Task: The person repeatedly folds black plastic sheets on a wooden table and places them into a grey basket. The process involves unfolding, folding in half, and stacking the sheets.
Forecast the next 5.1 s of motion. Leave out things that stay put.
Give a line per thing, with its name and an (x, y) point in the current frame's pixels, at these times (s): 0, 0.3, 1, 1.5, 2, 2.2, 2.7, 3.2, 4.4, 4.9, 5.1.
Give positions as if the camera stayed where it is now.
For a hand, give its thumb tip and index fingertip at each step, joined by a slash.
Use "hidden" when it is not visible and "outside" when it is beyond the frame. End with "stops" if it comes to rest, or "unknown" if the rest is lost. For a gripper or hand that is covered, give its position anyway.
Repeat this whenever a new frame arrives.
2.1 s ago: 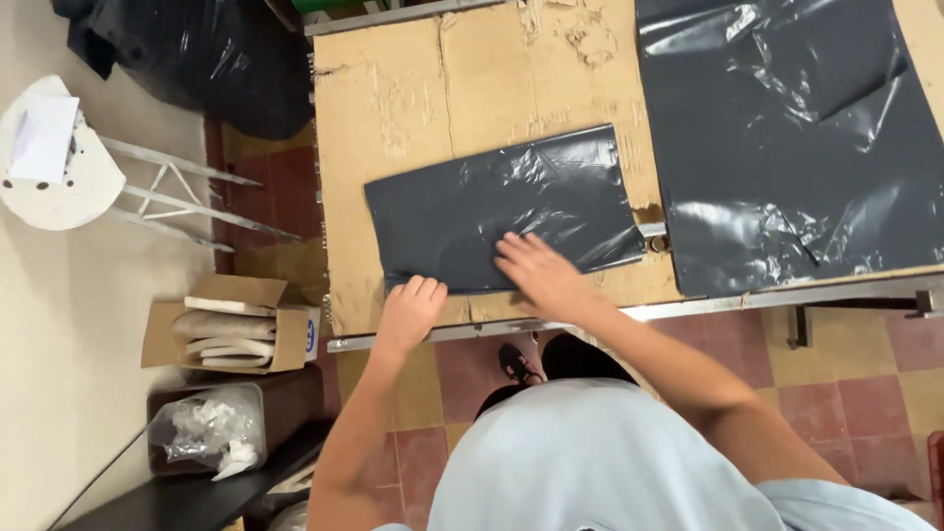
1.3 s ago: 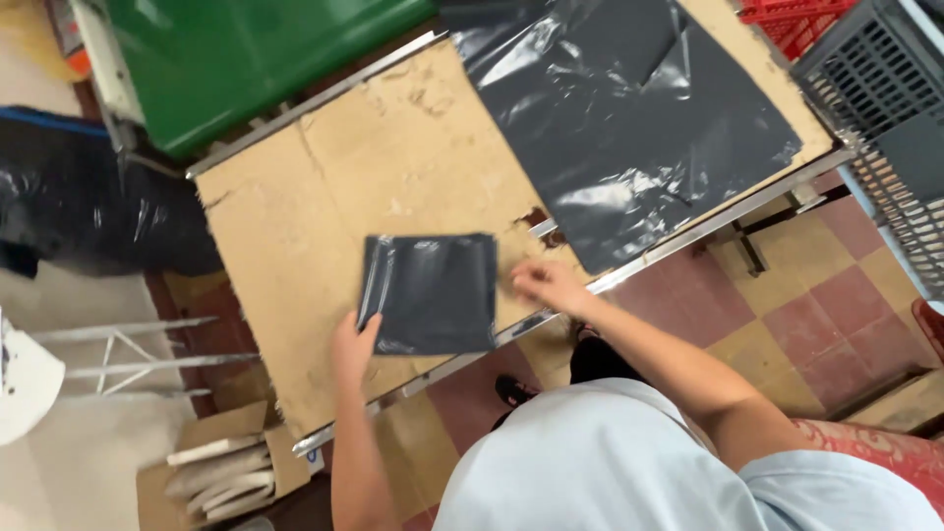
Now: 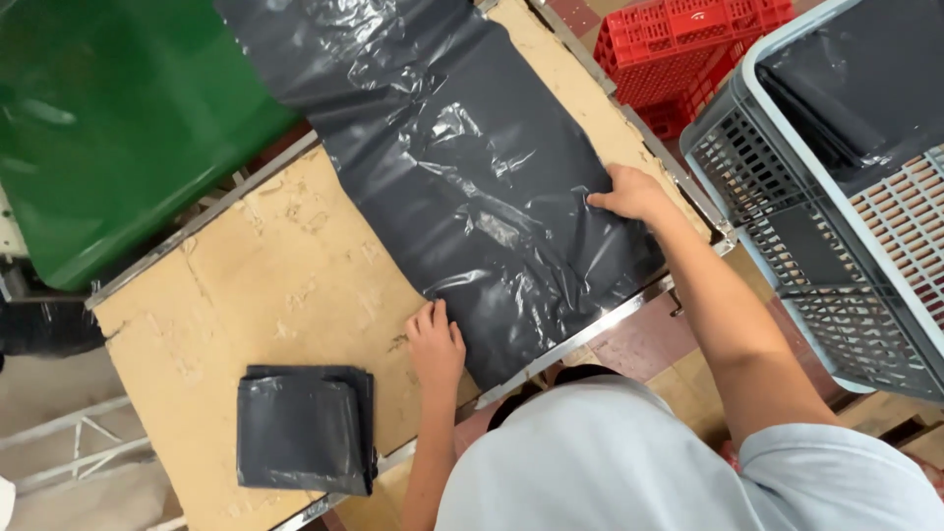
black plastic sheet: (465, 177) (464, 193) (464, 237) (451, 258) (500, 363) (484, 289) (463, 214) (459, 210) (472, 271) (514, 271) (525, 255)
left hand: (451, 326)/(441, 304) (447, 337)/(444, 313) (475, 362)/(448, 331) (473, 393)/(479, 373) (428, 475)/(414, 452) (334, 283)/(324, 272) (348, 238)/(347, 245) (409, 207)/(399, 202) (459, 370)/(447, 368) (438, 244)/(473, 282) (460, 241)/(464, 252)
right hand: (588, 201)/(605, 178) (577, 202)/(607, 178) (579, 218)/(594, 195) (600, 227)/(599, 201) (718, 310)/(713, 303) (594, 181)/(622, 161) (475, 127)/(490, 87) (459, 117)/(431, 66) (513, 347)/(472, 314) (566, 311)/(569, 323) (587, 267)/(576, 277)

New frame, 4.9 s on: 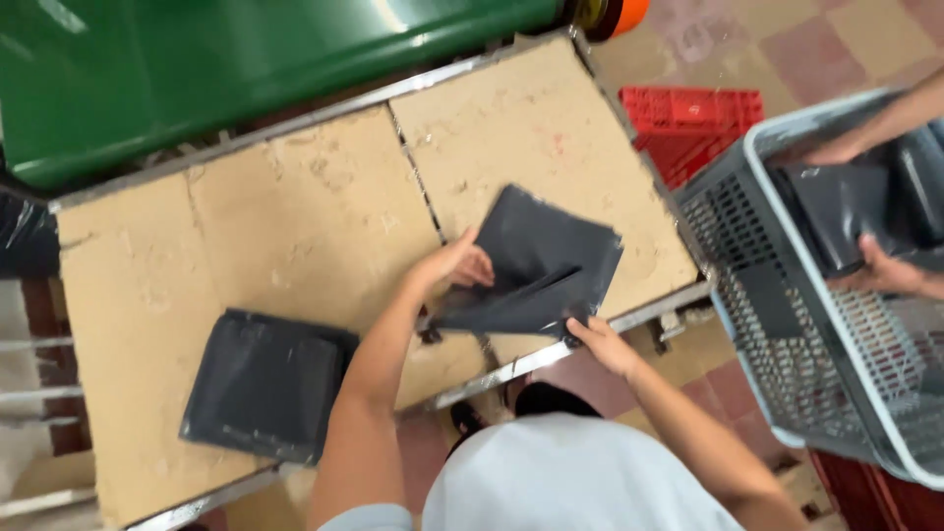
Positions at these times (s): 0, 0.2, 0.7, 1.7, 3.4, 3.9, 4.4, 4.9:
black plastic sheet: (538, 265) (547, 255) (554, 269) (291, 399) outside outside hidden hidden
black plastic sheet: hidden hidden hidden hidden hidden hidden outside (111, 23)
left hand: (473, 226)/(492, 271) (490, 231)/(484, 245) (519, 286)/(504, 281) (258, 352)/(245, 342) (465, 286)/(459, 273) unknown
right hand: (567, 320)/(564, 334) (590, 286)/(576, 294) (583, 289)/(585, 295) (339, 370)/(349, 312) (869, 259)/(922, 261) (509, 334)/(526, 298) (497, 295)/(512, 283) (472, 95)/(464, 114)

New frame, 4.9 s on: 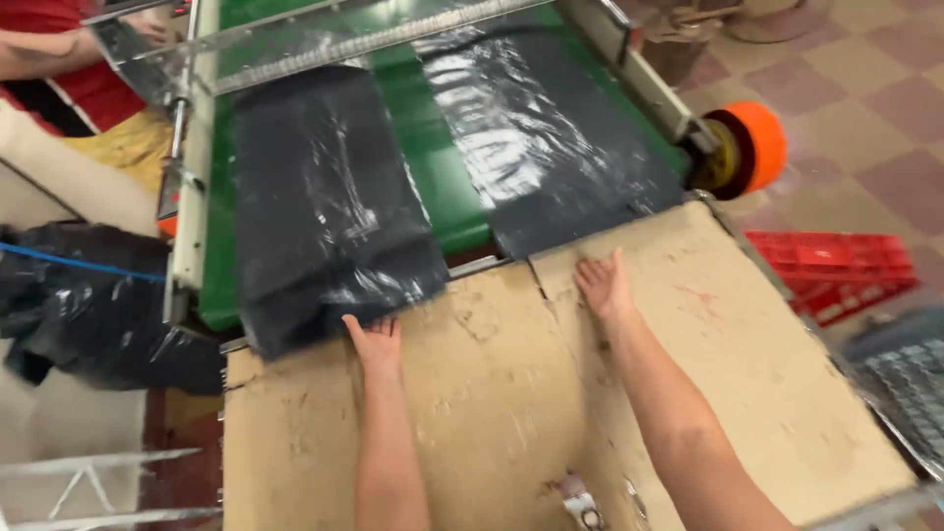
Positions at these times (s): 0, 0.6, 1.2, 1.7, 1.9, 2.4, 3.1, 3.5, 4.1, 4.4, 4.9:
black plastic sheet: (332, 207) (315, 394) outside outside outside outside outside outside outside outside outside
black plastic sheet: (546, 133) (625, 312) outside stops
left hand: (342, 309)/(364, 307) (344, 500)/(347, 499) (358, 487)/(361, 462) outside outside outside outside outside outside outside outside
right hand: (614, 245)/(597, 258) (736, 408)/(734, 415) outside/(565, 520) outside outside outside outside outside outside outside outside

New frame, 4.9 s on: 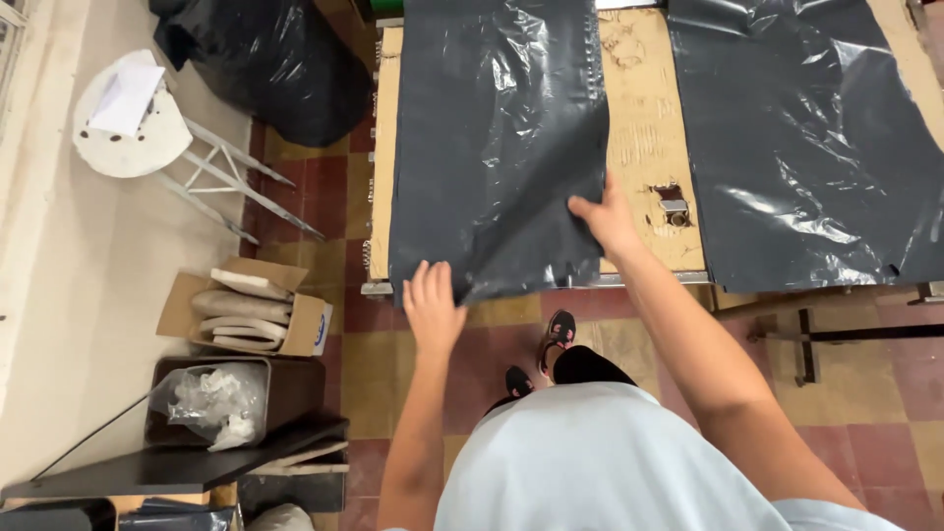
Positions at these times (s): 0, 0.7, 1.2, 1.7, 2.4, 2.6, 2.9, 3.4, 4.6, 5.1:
black plastic sheet: (499, 148) (546, 110) (534, 93) (530, 89) (522, 127) (526, 125) (522, 128) (524, 159) (529, 183) (529, 183)
black plastic sheet: (808, 145) (808, 145) (808, 145) (808, 145) (808, 145) (808, 145) (808, 145) (808, 145) outside outside
left hand: (464, 309)/(449, 267) (409, 176)/(428, 148) (435, 85)/(421, 92) (504, 66)/(515, 76) (426, 97)/(419, 115) (438, 115)/(418, 108) (512, 128)/(487, 93) (498, 252)/(482, 247) (712, 227)/(750, 215) (713, 254)/(748, 213)
right hand: (568, 204)/(590, 166) (713, 135)/(661, 152) outside/(610, 7) (569, 8)/(576, 3) (630, 132)/(615, 132) (607, 112)/(591, 85) (509, 124)/(522, 77) (509, 250)/(501, 216) (915, 162)/outside outside

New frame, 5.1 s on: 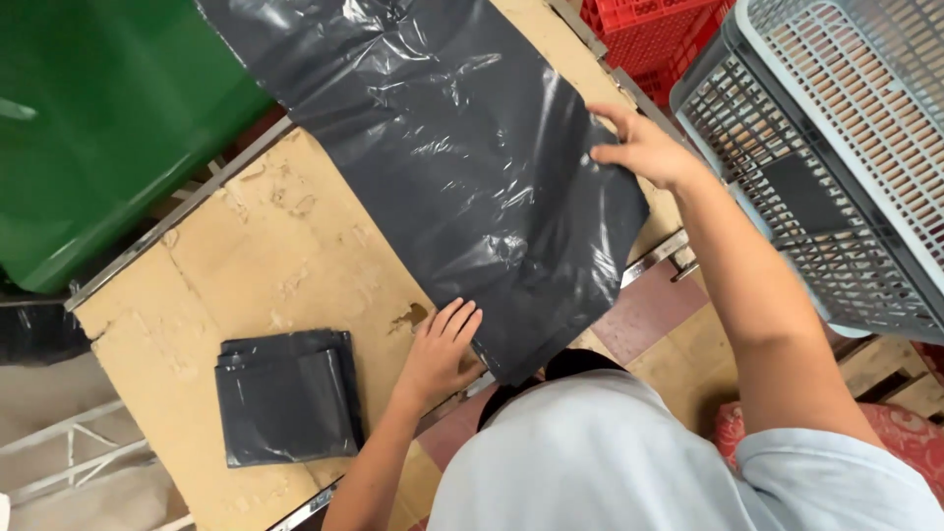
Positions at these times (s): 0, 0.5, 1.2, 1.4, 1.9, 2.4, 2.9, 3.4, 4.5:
black plastic sheet: (450, 170) (461, 186) (478, 233) (478, 213) (485, 223) (490, 248) (480, 256) (493, 242) (536, 233)
left hand: (478, 362)/(480, 313) (464, 380)/(455, 350) (313, 256)/(297, 241) (326, 190)/(318, 195) (329, 184)/(307, 188) (331, 230)/(386, 217) (378, 277)/(343, 272) (449, 276)/(403, 251) (465, 246)/(441, 248)
right hand: (593, 154)/(580, 111) (641, 175)/(629, 175) (584, 142)/(581, 130) (510, 114)/(520, 105) (462, 99)/(437, 49) (501, 160)/(498, 152) (562, 289)/(554, 261) (500, 197)/(504, 152) (576, 266)/(571, 268)

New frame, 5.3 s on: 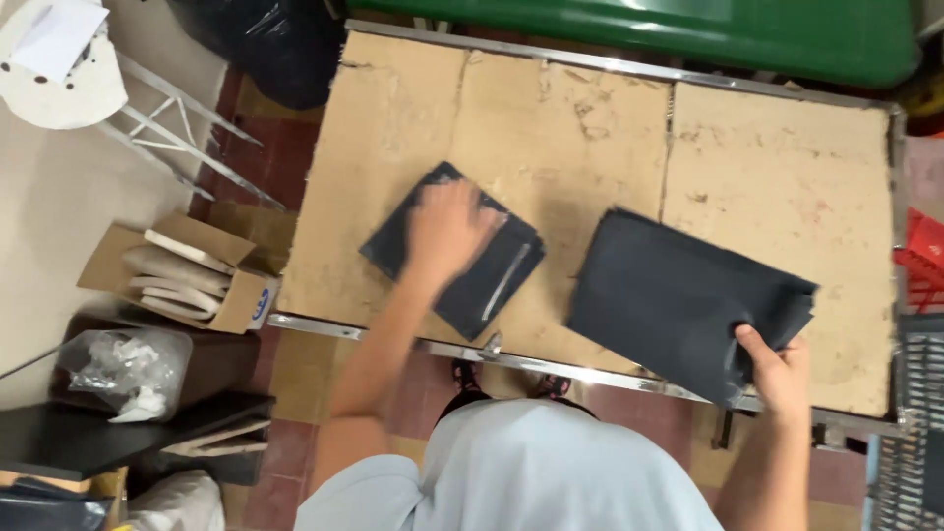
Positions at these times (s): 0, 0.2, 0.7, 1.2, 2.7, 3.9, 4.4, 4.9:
black plastic sheet: (460, 258) (461, 248) (425, 231) hidden hidden hidden hidden hidden
black plastic sheet: (686, 305) (674, 331) (514, 240) (455, 239) (756, 338) hidden hidden hidden
black plastic sheet: hidden hidden hidden hidden hidden outside outside (453, 59)
black plastic sheet: hidden hidden hidden hidden hidden outside outside (757, 146)
left hand: (492, 221)/(471, 197) (398, 214)/(385, 214) (376, 203)/(382, 207) (386, 227)/(373, 213) (769, 328)/(774, 288) (499, 71)/(509, 81) (456, 23)/(470, 33) (412, 176)/(406, 192)
right hand: (742, 327)/(761, 334) (722, 341)/(729, 362) (561, 270)/(575, 282) (489, 264)/(522, 247) (782, 355)/(789, 331) (796, 130)/(773, 122) (774, 58)/(743, 74) (727, 299)/(709, 293)

